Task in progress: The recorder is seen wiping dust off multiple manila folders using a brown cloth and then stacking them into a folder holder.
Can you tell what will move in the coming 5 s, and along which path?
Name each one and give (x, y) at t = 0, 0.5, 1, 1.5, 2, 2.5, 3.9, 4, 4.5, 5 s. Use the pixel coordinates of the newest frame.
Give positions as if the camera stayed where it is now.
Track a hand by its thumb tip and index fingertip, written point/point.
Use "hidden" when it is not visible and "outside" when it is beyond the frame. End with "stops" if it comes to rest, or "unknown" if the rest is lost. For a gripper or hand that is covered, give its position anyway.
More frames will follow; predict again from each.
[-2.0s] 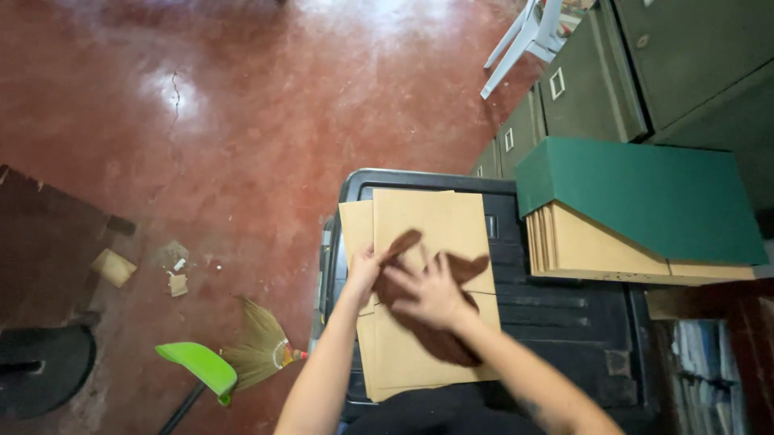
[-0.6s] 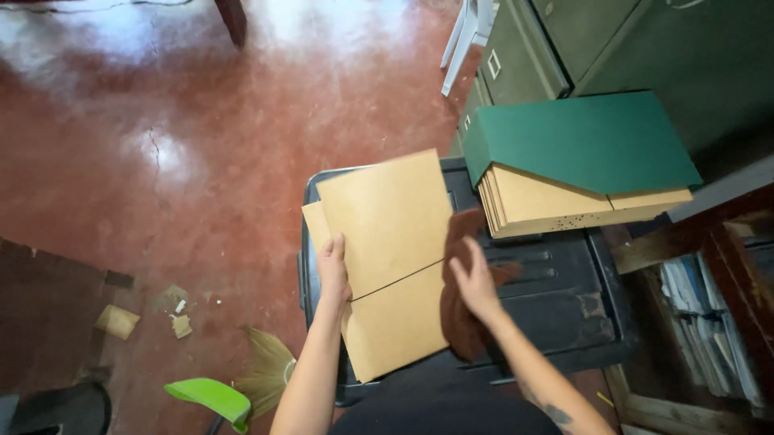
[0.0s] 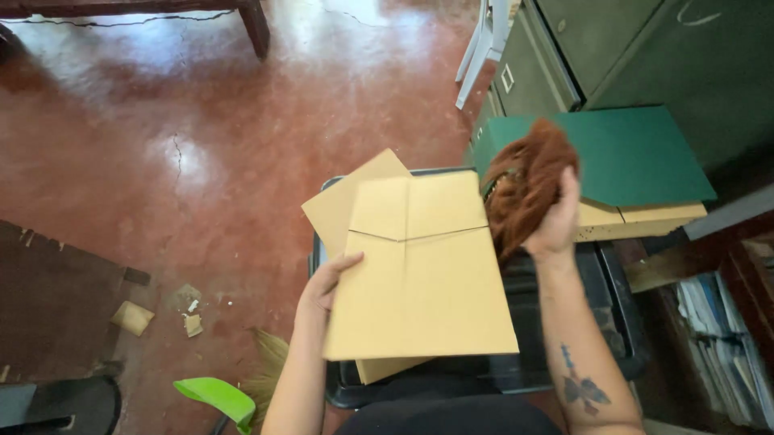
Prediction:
brown cloth: (527, 184) (536, 130) (387, 233) (338, 208) (408, 240) (510, 301) (530, 313) (530, 313) (530, 313) (503, 286)
manila folder with elastic cord: (417, 266) (406, 253) (406, 258) (396, 261) (396, 259) (368, 210) (578, 227) (582, 220) (572, 202) (572, 202)
manila folder with elastic cord: (339, 205) (339, 205) (339, 205) (339, 205) (339, 205) (339, 205) (339, 205) (339, 205) (339, 205) (389, 262)
left hand: (372, 271)/(367, 244) (370, 250)/(365, 242) (373, 250)/(359, 244) (364, 253)/(358, 248) (365, 248)/(358, 246) (348, 229)/(349, 226) (527, 251)/(492, 219) (544, 249)/(497, 204) (488, 238)/(455, 205) (356, 267)/(317, 257)
right hand: (573, 159)/(541, 143) (597, 108)/(557, 102) (385, 277)/(372, 242) (328, 240)/(324, 211) (391, 276)/(392, 252) (480, 321)/(501, 296) (674, 250)/(683, 253) (681, 221)/(681, 232) (567, 257)/(597, 241) (510, 263)/(516, 244)

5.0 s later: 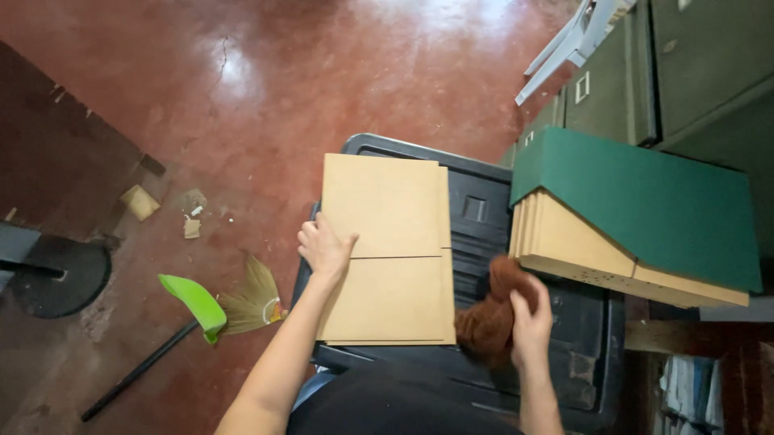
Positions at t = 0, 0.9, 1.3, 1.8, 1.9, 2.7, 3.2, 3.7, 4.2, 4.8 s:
brown cloth: (493, 317) (422, 174) (392, 191) (358, 283) (405, 286) (493, 224) (395, 259) (384, 192) (455, 232) (475, 334)
manila folder with elastic cord: (385, 251) (384, 249) (378, 246) (382, 247) (372, 240) (383, 231) (394, 233) (392, 231) (393, 241) (422, 119)
left hand: (355, 239)/(319, 216) (366, 223)/(366, 215) (361, 224)/(359, 215) (354, 218)/(355, 210) (351, 215)/(353, 204) (356, 207)/(356, 195) (358, 213)/(366, 212) (357, 212)/(366, 211) (363, 213)/(367, 208) (384, 192)/(380, 190)
right hand: (510, 293)/(524, 275) (408, 170)/(425, 158) (373, 196)/(384, 182) (339, 328)/(344, 290) (386, 290)/(401, 265) (488, 229)/(497, 193) (386, 304)/(379, 282) (355, 201)/(365, 176) (427, 235)/(446, 214) (435, 321)/(467, 295)

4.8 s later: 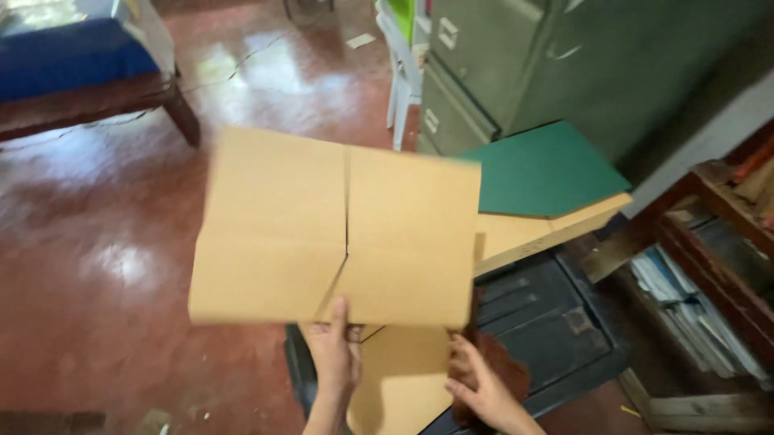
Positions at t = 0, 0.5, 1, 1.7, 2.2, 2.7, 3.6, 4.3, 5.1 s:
brown cloth: (496, 369) (496, 369) (496, 369) (496, 369) (469, 353) (470, 351) (425, 331) (397, 251) (404, 241)
manila folder with elastic cord: (339, 232) (534, 292) (560, 289) (522, 231) (529, 233) stops
manila folder with elastic cord: (397, 377) (397, 377) (397, 377) (397, 377) (397, 377) (383, 326) (363, 270) (352, 260) (359, 276)
left hand: (343, 302)/(339, 301) (435, 332)/(431, 317) (478, 323)/(473, 325) (488, 258)/(451, 237) (363, 332)/(318, 327) (357, 344)/(324, 347) (364, 327)/(362, 310) (360, 315)/(357, 308) (360, 318)/(357, 314)
right hand: (453, 379)/(461, 337) (586, 349)/(591, 331) (616, 333)/(623, 320) (610, 199)/(617, 215) (471, 379)/(469, 339) (470, 325)/(463, 311) (369, 359)/(359, 330) (397, 252)/(389, 236) (368, 261)/(365, 244)

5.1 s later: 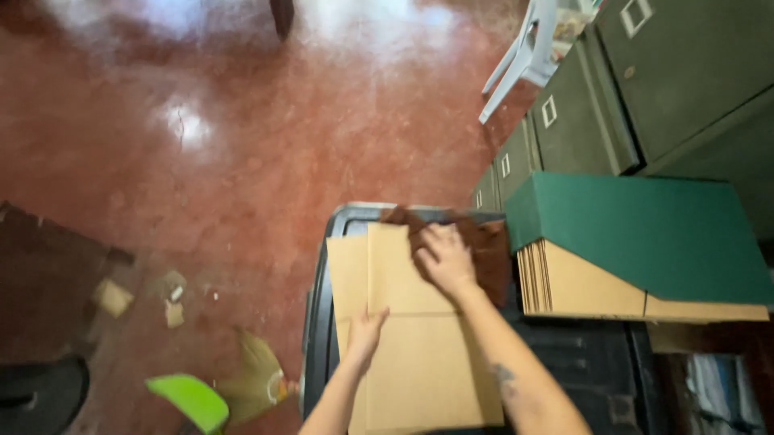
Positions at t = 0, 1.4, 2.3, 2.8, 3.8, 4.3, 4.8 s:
brown cloth: (466, 251) (556, 376) (401, 278) (489, 335) (480, 400) stops
manila folder with elastic cord: (429, 324) (403, 373) (397, 347) (395, 346) (631, 414) (667, 386) (657, 330)
left hand: (386, 309)/(384, 301) (401, 424)/(417, 391) (332, 318)/(300, 302) (334, 315)/(302, 299) (514, 361)/(484, 330) (557, 331)/(546, 319) (623, 403)/(577, 312)
right hand: (417, 254)/(419, 234) (548, 400)/(572, 386) (342, 303)/(349, 277) (462, 365)/(473, 336) outside outside/(687, 419) (713, 326)/(723, 333)

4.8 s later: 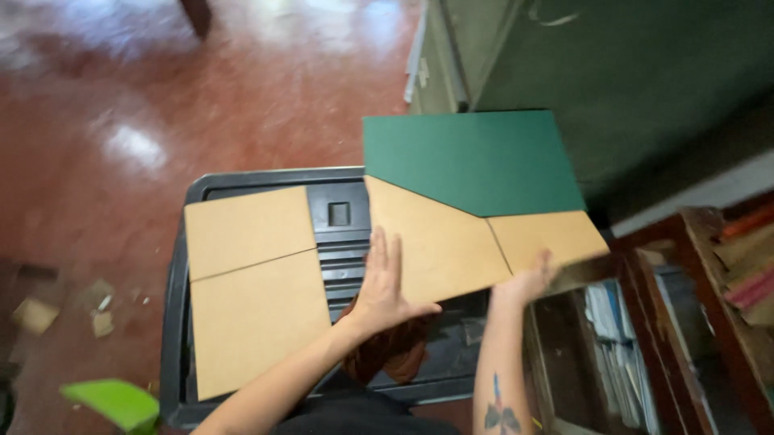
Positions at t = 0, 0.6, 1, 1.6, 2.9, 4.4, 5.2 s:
brown cloth: (389, 353) (389, 353) (389, 353) (387, 332) (311, 240) (326, 292) (240, 253)
manila folder with elastic cord: (478, 248) (471, 236) (466, 242) (448, 225) stops
manila folder with elastic cord: (256, 284) (256, 284) (256, 284) (253, 303) (271, 281) (240, 273) (255, 277)
left hand: (439, 315)/(394, 237) (434, 283)/(412, 227) (428, 262)/(410, 213) (221, 301)/(174, 294) (235, 264)/(237, 256) (202, 269)/(165, 248) (201, 273)/(162, 255)
right hand: (546, 244)/(562, 251) (541, 230)/(557, 246) (547, 232)/(572, 248) (354, 370)/(358, 332) (256, 243)/(257, 228) (311, 267)/(333, 237) (226, 272)/(213, 244)

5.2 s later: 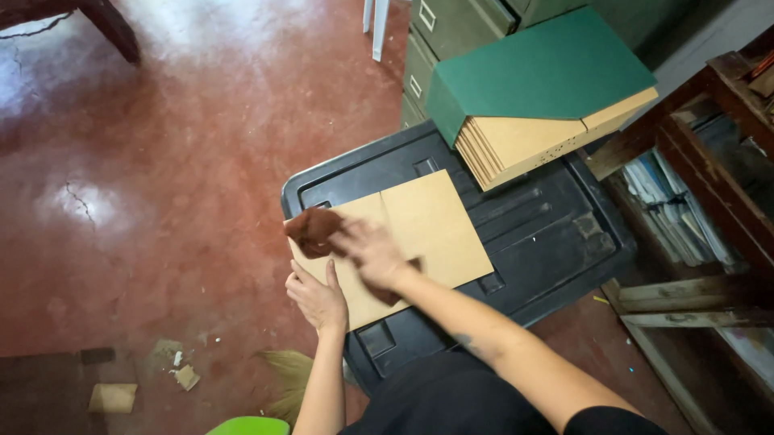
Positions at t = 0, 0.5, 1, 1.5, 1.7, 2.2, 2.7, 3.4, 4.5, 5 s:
brown cloth: (339, 244) (494, 241) (495, 292) (495, 292) (495, 292) (495, 292) (495, 292) (495, 292) hidden hidden
manila folder with elastic cord: (393, 248) (387, 264) (491, 207) (611, 194) (603, 167) (585, 162) (571, 138) (560, 121) hidden hidden
green folder holder box: (538, 91) (538, 91) (538, 91) (538, 91) (538, 91) (538, 91) (538, 91) (562, 93) (514, 116) (539, 99)
left hand: (333, 267)/(293, 263) (321, 271)/(315, 270) (389, 238)/(387, 229) (518, 192)/(519, 206) (515, 172)/(499, 182) (584, 229)/(560, 182) (548, 167)/(530, 133) (510, 162)/(470, 161) unknown
right hand: (352, 258)/(335, 236) (500, 260)/(510, 235) (568, 248)/(543, 233) (656, 223)/(646, 217) (646, 191)/(643, 184) (623, 167)/(611, 169) (619, 102)/(647, 113) (739, 47)/(664, 86) (629, 152)/(608, 154) (634, 104)/(597, 113)

